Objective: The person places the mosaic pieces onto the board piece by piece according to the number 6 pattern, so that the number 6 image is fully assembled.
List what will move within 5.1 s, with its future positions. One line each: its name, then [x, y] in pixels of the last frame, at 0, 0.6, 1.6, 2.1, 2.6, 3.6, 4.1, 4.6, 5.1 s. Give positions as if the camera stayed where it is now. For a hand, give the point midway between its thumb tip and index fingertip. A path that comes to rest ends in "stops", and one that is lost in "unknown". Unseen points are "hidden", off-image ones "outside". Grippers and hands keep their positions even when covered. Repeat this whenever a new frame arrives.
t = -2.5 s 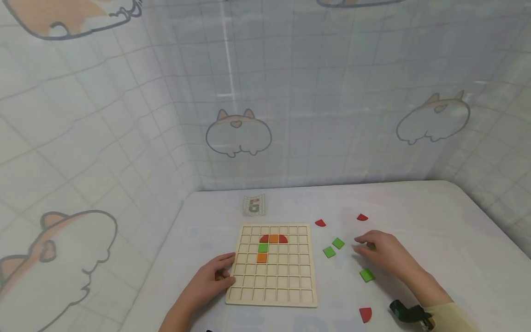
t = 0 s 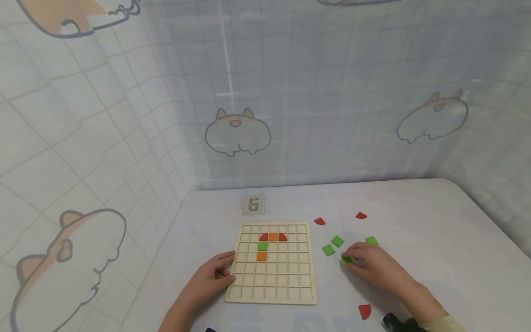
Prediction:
green square tile: [347, 259] [320, 249] [281, 250] [274, 254] stops
right hand: [339, 267] [312, 256] [270, 255] [262, 260] [260, 262] [276, 250] [308, 248] [331, 266] [345, 290]

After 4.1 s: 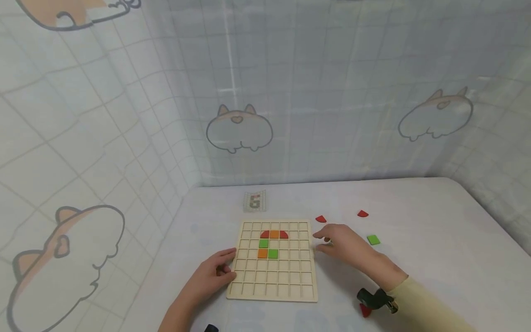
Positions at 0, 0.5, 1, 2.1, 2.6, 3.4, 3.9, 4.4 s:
red quarter-circle tile: [365, 311] [365, 311] [365, 311] [364, 300] [361, 294] [328, 261] [311, 250] [298, 245]
right hand: [310, 246] [333, 264] [347, 288] [354, 308] [352, 303] [320, 269] [302, 257] [289, 252]

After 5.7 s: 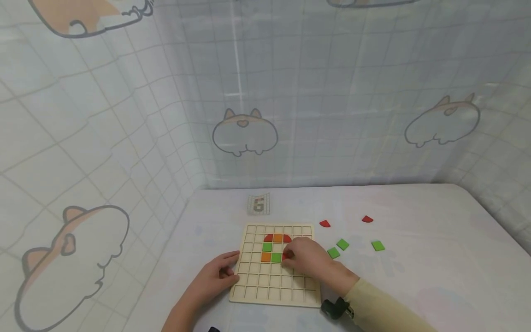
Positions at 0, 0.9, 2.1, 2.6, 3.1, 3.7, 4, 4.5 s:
green square tile: [334, 253] hidden [334, 253] [333, 255] [330, 252] [315, 254] [307, 258] [297, 263]
right hand: [275, 264] [303, 253] [327, 257] [328, 259] [326, 257] [310, 259] [301, 262] [290, 267]

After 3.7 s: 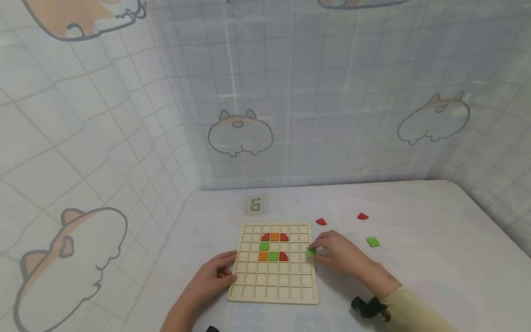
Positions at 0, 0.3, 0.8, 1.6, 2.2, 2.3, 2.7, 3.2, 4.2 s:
green square tile: [311, 252] [304, 256] [294, 260] [284, 267] stops
right hand: [306, 256] [298, 260] [287, 264] [277, 272] [276, 273] [276, 273] [281, 269] [287, 262] [296, 253]

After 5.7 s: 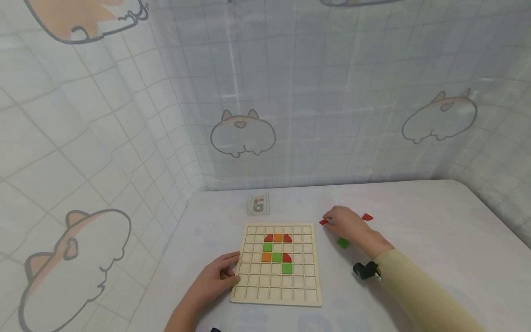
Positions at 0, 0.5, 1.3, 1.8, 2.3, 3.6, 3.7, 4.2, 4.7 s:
red quarter-circle tile: [324, 221] [324, 221] [327, 225] [328, 226] [327, 232] [305, 259] [302, 263] [293, 273] [287, 278]
right hand: [318, 225] [317, 228] [319, 232] [319, 232] [319, 238] [296, 267] [293, 270] [283, 281] [277, 286]

